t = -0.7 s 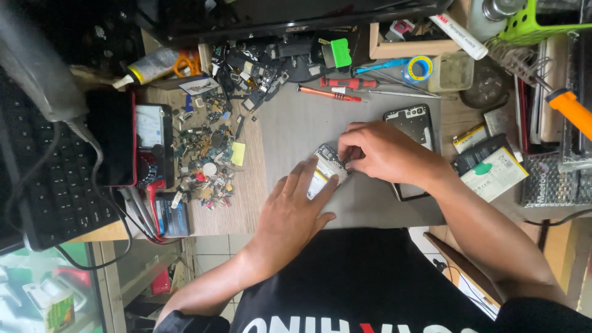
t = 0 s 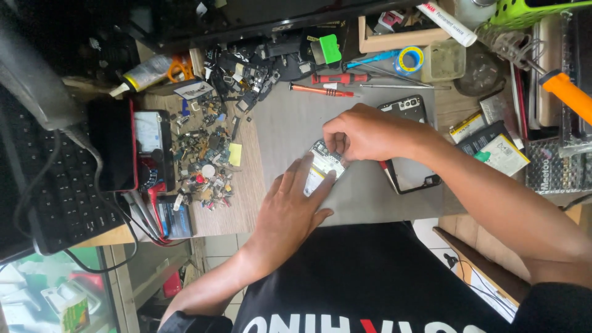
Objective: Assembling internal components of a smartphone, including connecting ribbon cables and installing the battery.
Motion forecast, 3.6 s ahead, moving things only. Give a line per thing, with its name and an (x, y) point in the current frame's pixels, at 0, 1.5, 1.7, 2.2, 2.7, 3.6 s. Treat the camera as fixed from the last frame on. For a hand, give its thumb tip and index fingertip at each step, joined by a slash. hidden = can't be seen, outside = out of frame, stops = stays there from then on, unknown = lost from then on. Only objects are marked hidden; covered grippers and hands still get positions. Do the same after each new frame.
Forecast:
left hand: (329, 207)/(334, 176) (332, 202)/(335, 177) (332, 199)/(334, 176) (326, 193)/(332, 179) (330, 189)/(330, 177) (326, 156)/(308, 156)
right hand: (345, 165)/(336, 153) (352, 160)/(352, 164) (351, 163)/(354, 168) (350, 162)/(349, 167) (342, 176)/(345, 162) (345, 153)/(344, 136)

